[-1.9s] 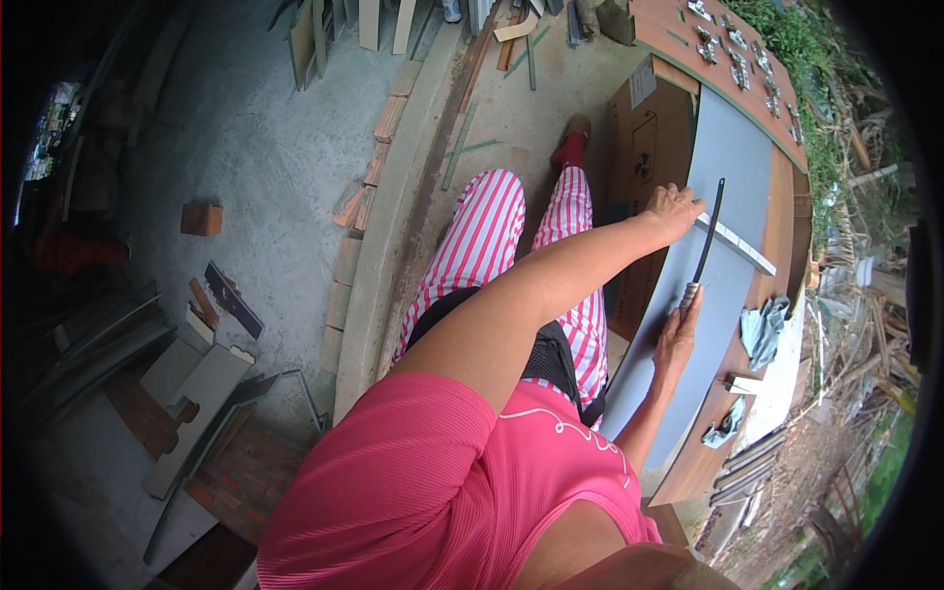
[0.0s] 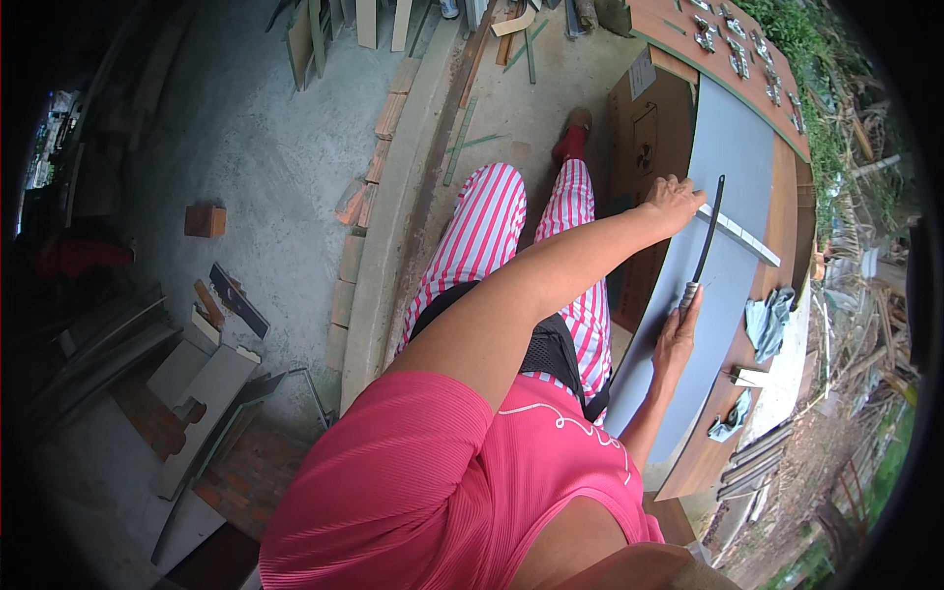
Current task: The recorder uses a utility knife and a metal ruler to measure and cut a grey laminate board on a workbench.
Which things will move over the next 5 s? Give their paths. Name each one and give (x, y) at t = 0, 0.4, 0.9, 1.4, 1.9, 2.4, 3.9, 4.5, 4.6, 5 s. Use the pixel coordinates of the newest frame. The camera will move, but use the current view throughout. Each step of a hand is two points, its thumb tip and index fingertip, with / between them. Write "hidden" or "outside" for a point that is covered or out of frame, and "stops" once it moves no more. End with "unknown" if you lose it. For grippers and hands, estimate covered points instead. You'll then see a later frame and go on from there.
black hacksaw blade with wrapped grey handle: (705, 249) (711, 223) (705, 248) (713, 219) (710, 230) (706, 245) (714, 214) (705, 249) (707, 242) (718, 200)
right hand: (678, 312)/(702, 288) (691, 282)/(715, 258) (680, 309)/(704, 286) (691, 279)/(714, 254) (687, 290)/(712, 266) (680, 308)/(704, 284) (695, 276)/(717, 251) (680, 312)/(703, 287) (682, 306)/(705, 282) (699, 261)/(721, 237)

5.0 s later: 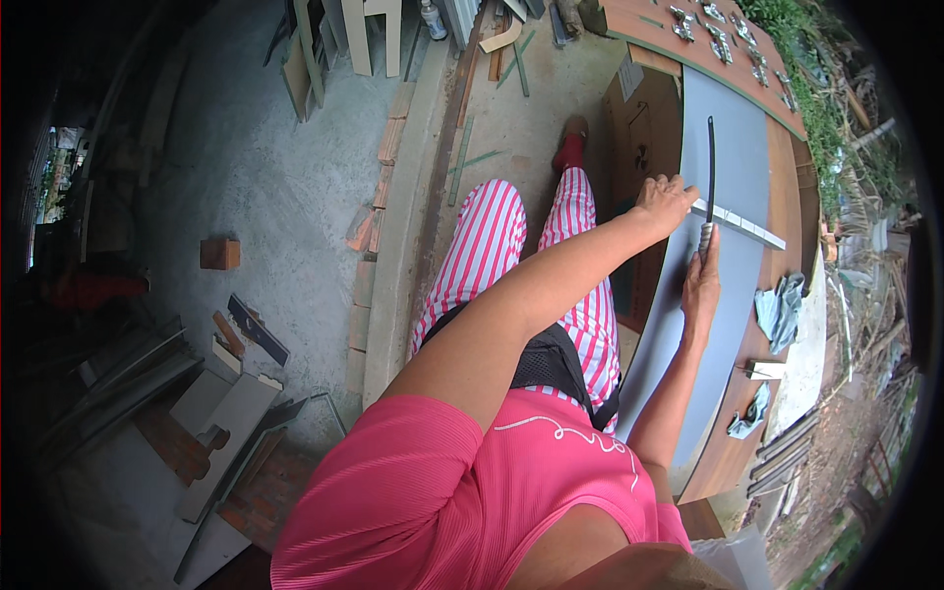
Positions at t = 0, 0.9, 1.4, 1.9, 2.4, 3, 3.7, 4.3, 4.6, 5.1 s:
black hacksaw blade with wrapped grey handle: (711, 190) (707, 224) (708, 205) (705, 247) (710, 187) (704, 254) (709, 206) (707, 223) (710, 187) (701, 259)
right hand: (699, 256)/(718, 228) (691, 290)/(712, 261) (695, 270)/(715, 243) (686, 311)/(708, 284) (699, 251)/(717, 223) (682, 320)/(705, 293) (696, 270)/(716, 243) (692, 290)/(713, 262) (699, 252)/(718, 224) (682, 323)/(705, 297)

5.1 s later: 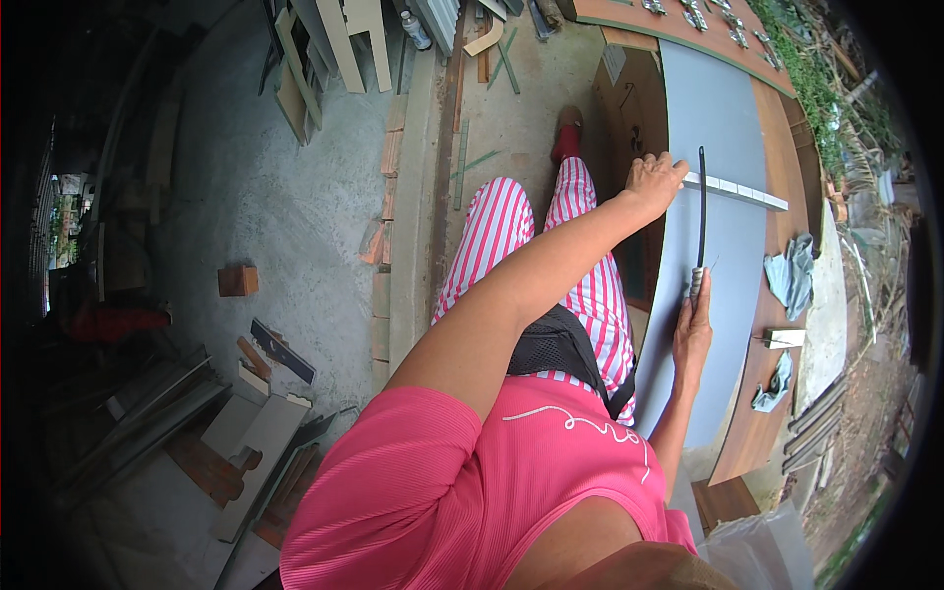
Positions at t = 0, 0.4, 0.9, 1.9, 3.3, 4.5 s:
black hacksaw blade with wrapped grey handle: (702, 232) (702, 168) (704, 207) (704, 187) (702, 248) (702, 250)
right hand: (691, 299)/(711, 269) (700, 237)/(717, 205) (695, 277)/(714, 246) (697, 257)/(714, 227) (690, 315)/(710, 286) (690, 317)/(711, 288)

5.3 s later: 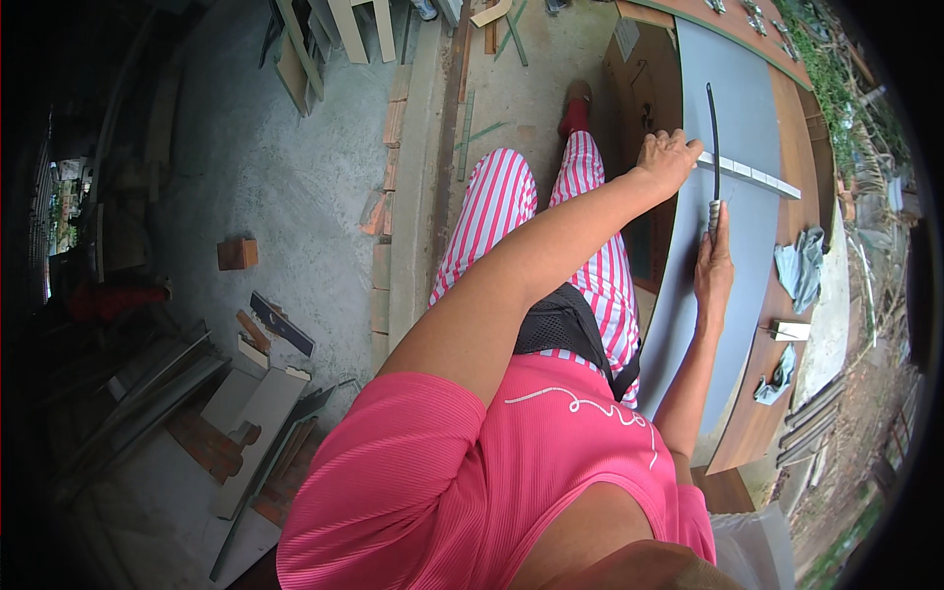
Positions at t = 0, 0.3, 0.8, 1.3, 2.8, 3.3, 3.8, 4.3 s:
black hacksaw blade with wrapped grey handle: (717, 164) (713, 227) (721, 228) (712, 193) (698, 172) stops
right hand: (710, 235)/(727, 204) (698, 297)/(719, 268) (710, 301)/(728, 271) (699, 271)/(719, 240) (691, 250)/(709, 218) stops

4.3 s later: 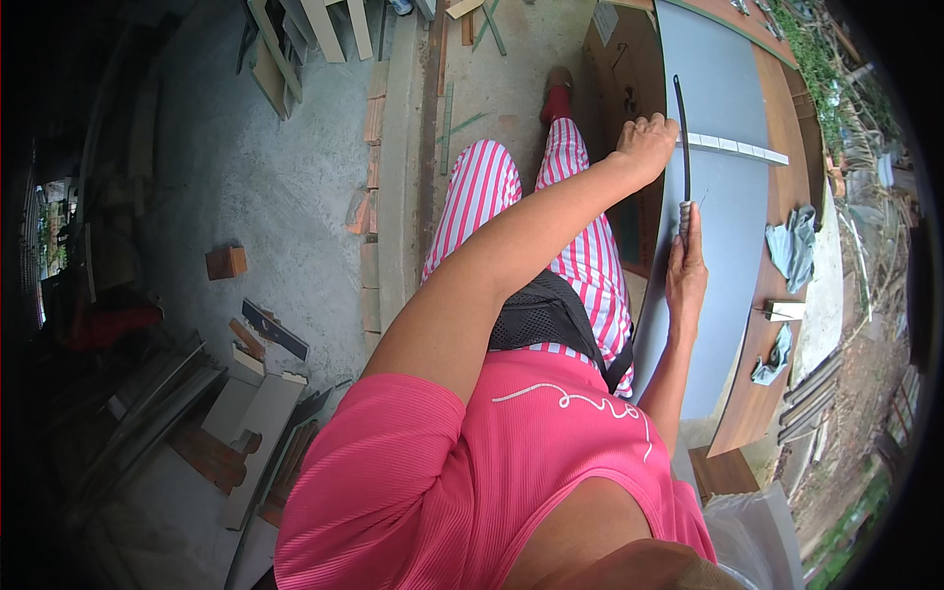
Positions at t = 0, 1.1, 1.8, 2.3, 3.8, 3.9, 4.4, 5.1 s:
right hand: (681, 238)/(698, 206) (680, 239)/(697, 206) (680, 241)/(697, 208) (681, 238)/(697, 205) (682, 232)/(698, 199) (683, 221)/(698, 187) (681, 237)/(698, 203) (682, 229)/(698, 196)

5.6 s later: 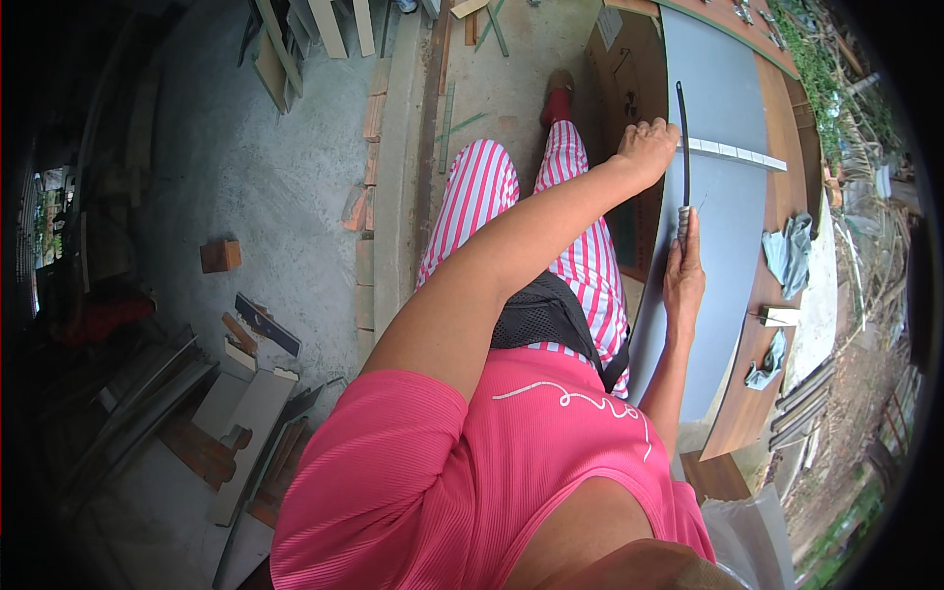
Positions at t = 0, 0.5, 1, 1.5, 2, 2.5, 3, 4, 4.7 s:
black hacksaw blade with wrapped grey handle: (686, 168) (685, 148) (686, 146) (686, 165) (686, 161) (685, 142) (686, 150) stops
right hand: (679, 241)/(697, 209) (682, 221)/(699, 189) (682, 220)/(699, 188) (679, 238)/(698, 207) (681, 232)/(699, 201) (680, 215)/(697, 183) (680, 223)/(697, 191) stops

